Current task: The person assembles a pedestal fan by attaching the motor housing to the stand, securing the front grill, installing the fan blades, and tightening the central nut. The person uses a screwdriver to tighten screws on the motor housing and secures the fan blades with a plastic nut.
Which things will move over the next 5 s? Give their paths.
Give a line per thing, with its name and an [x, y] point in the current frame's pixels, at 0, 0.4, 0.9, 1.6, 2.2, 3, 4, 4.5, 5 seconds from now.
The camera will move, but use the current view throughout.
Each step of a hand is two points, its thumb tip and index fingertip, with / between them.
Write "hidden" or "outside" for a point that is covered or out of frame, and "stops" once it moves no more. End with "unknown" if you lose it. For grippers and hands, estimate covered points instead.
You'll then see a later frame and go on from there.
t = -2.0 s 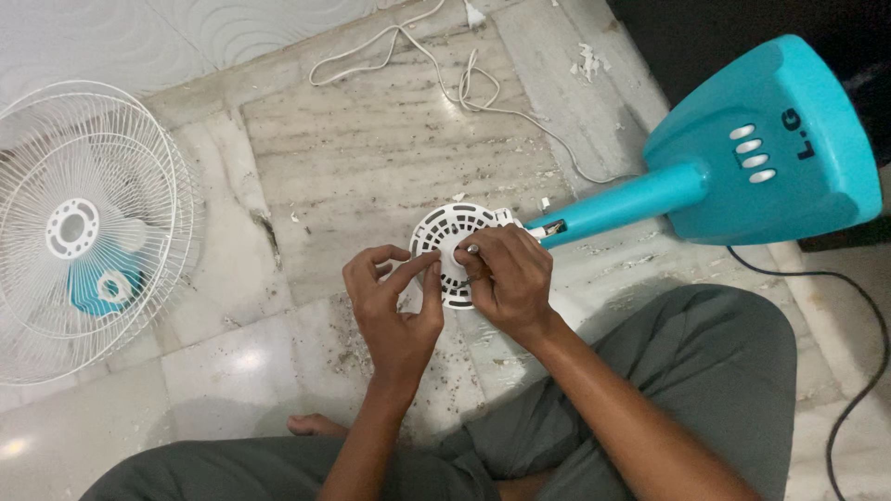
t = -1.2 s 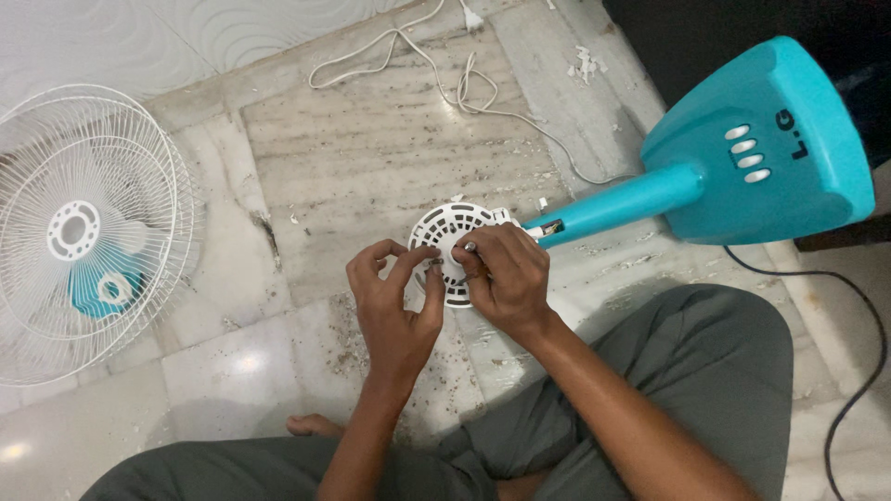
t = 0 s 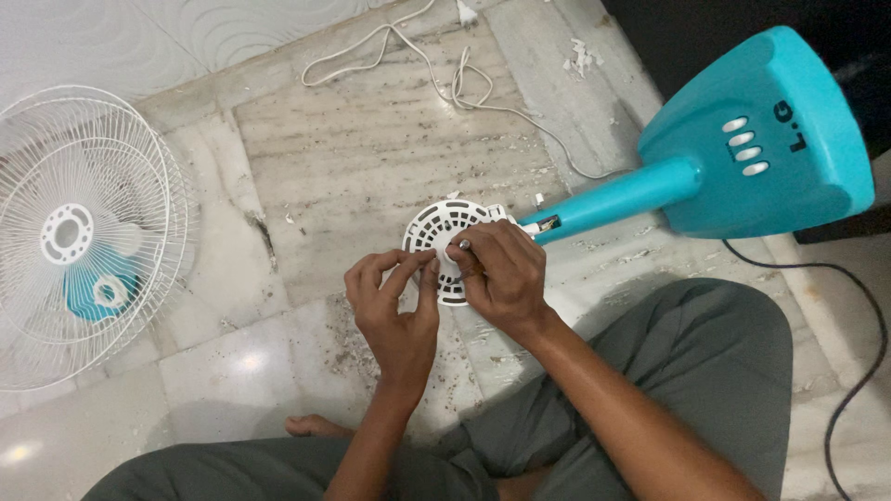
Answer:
white fan motor housing: [451, 250] [453, 252] [451, 252] [451, 255] [450, 257] [442, 261] stops
yellow-handled screwdriver: hidden hidden hidden hidden hidden [479, 270] [423, 261] [419, 264] [415, 270]
left hand: [435, 265]/[429, 253] [432, 267]/[423, 254] [429, 272]/[426, 257] [438, 271]/[423, 258] [437, 271]/[417, 241] [464, 321]/[390, 230] [468, 329]/[399, 234] stops
right hand: [446, 246]/[458, 245] [447, 245]/[460, 244] [450, 244]/[461, 245] [451, 245]/[463, 244] [448, 248]/[460, 245] [489, 291]/[482, 265] [456, 267]/[422, 251] [451, 274]/[428, 256] [451, 271]/[446, 251]

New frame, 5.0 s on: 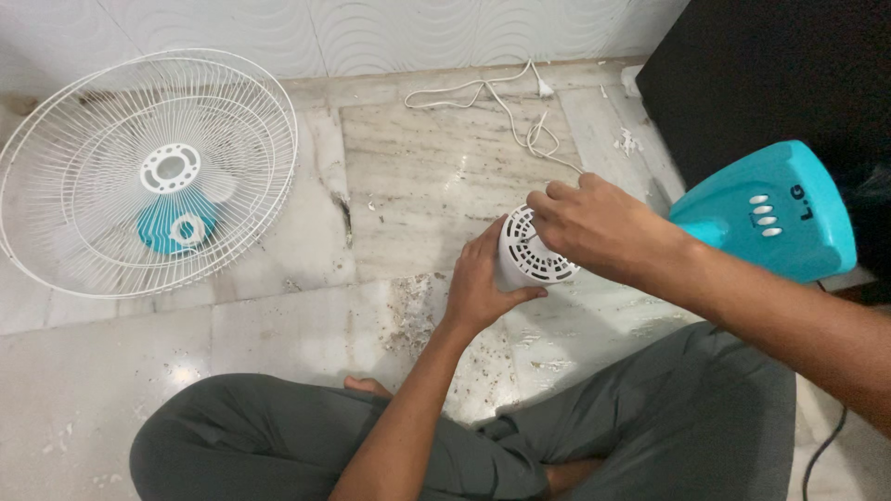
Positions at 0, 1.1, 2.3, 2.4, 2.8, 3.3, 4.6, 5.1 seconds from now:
right hand: [568, 239]/[566, 224] [564, 229]/[545, 213] [552, 230]/[571, 218] [559, 228]/[572, 219] [551, 222]/[549, 216] [543, 226]/[563, 222] [544, 225]/[548, 208] [533, 237]/[541, 210]

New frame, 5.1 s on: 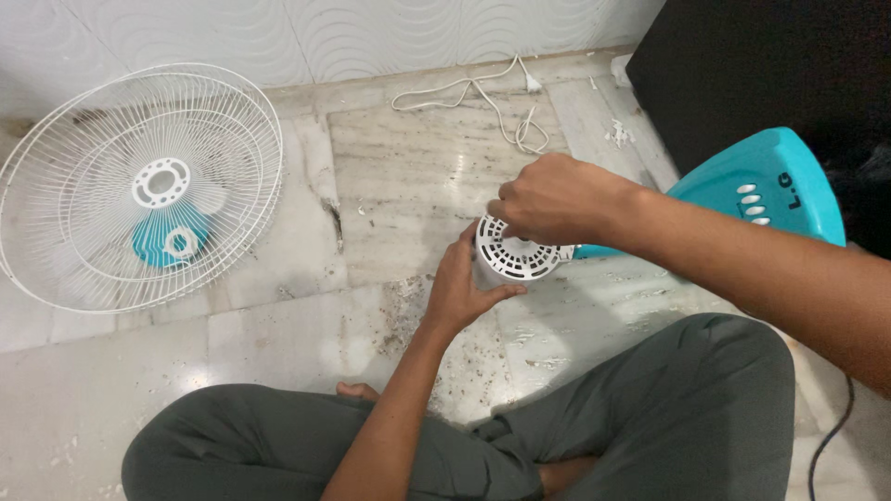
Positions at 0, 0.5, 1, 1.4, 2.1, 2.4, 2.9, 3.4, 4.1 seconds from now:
right hand: [513, 239]/[520, 211] [517, 230]/[524, 216] [516, 229]/[546, 213] [526, 224]/[529, 221] [519, 235]/[547, 218] [516, 239]/[536, 224] [516, 234]/[524, 221] [518, 233]/[523, 226] [513, 229]/[510, 217]

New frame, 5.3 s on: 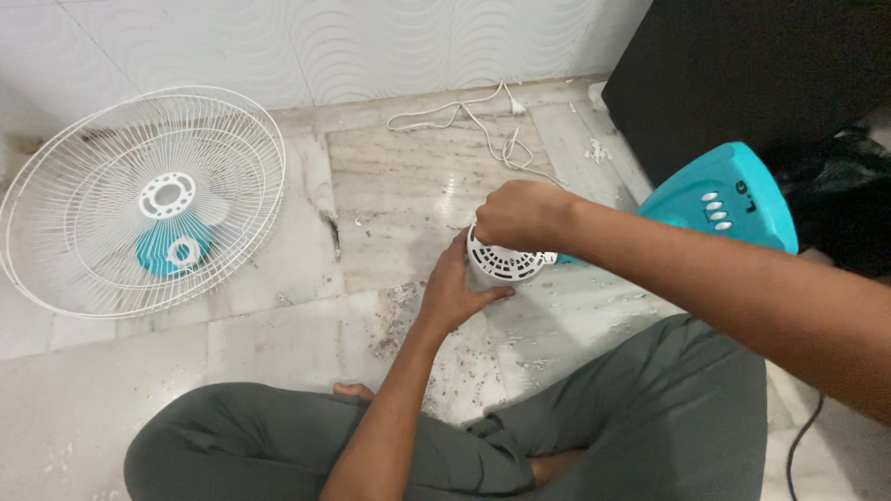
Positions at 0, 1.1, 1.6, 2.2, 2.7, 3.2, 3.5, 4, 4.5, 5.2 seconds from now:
yellow-handled screwdriver: hidden hidden [586, 210] [574, 236] [570, 236] [566, 235] [569, 238] [566, 240] [570, 239] [585, 257]
left hand: [514, 294]/[475, 225] [515, 296]/[476, 223] [520, 295]/[465, 215] [518, 291]/[466, 211] [511, 265]/[478, 219] [505, 257]/[489, 213] [463, 230]/[475, 211] [398, 235]/[387, 227] [368, 238]/[366, 234] [393, 254]/[377, 242]
right hand: [505, 232]/[512, 234] [509, 238]/[503, 231] [570, 204]/[581, 199] [554, 221]/[559, 219] [538, 219]/[545, 213] [536, 218]/[542, 216] [540, 219]/[543, 216] [540, 221]/[542, 216] [547, 220]/[548, 217] [564, 236]/[566, 227]

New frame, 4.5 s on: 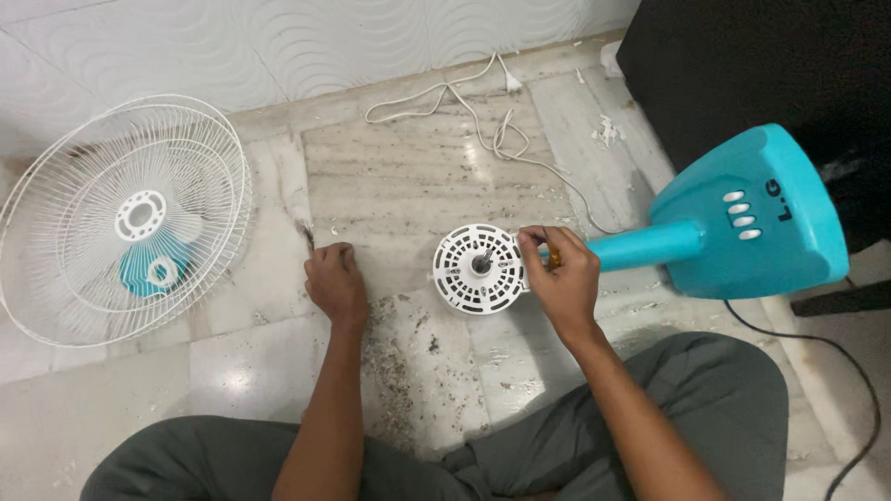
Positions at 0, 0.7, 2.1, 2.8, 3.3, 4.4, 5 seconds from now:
yellow-handled screwdriver: [553, 256] [565, 280] [539, 334] [559, 310] [574, 217] [526, 263] [521, 252]
small metal screw: hidden hidden [498, 309] [520, 280] [533, 201] [474, 242] [474, 239]
left hand: [350, 253]/[349, 249] [374, 271]/[356, 259] [502, 294]/[478, 304] [503, 289]/[457, 240] [499, 294]/[453, 228] [489, 291]/[459, 224] [491, 287]/[460, 221]
right hand: [525, 235]/[527, 231] [540, 257]/[541, 246] [497, 307]/[501, 291] [527, 280]/[530, 266] [539, 208]/[540, 193] [506, 266]/[479, 240] [497, 259]/[477, 239]

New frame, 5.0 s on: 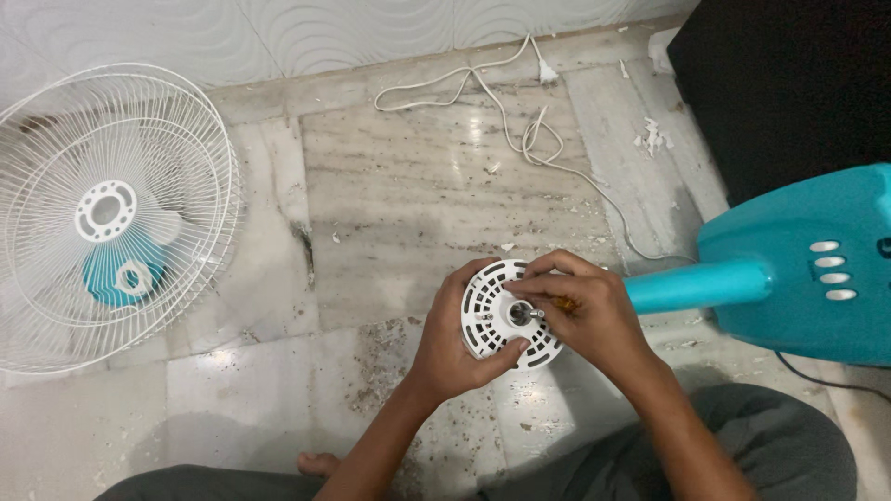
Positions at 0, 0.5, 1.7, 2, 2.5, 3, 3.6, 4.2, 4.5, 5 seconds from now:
yellow-handled screwdriver: [560, 302] [563, 295] [549, 282] [544, 282] [544, 281] [548, 276] [542, 284] [532, 281] [528, 279] [519, 276]
right hand: [530, 306]/[508, 283] [523, 300]/[510, 283] [569, 296]/[553, 275] [569, 302]/[549, 277] [565, 296]/[551, 276] [573, 294]/[558, 274] [569, 302]/[546, 279] [542, 282]/[538, 280] [548, 272]/[557, 279] [534, 273]/[529, 260]

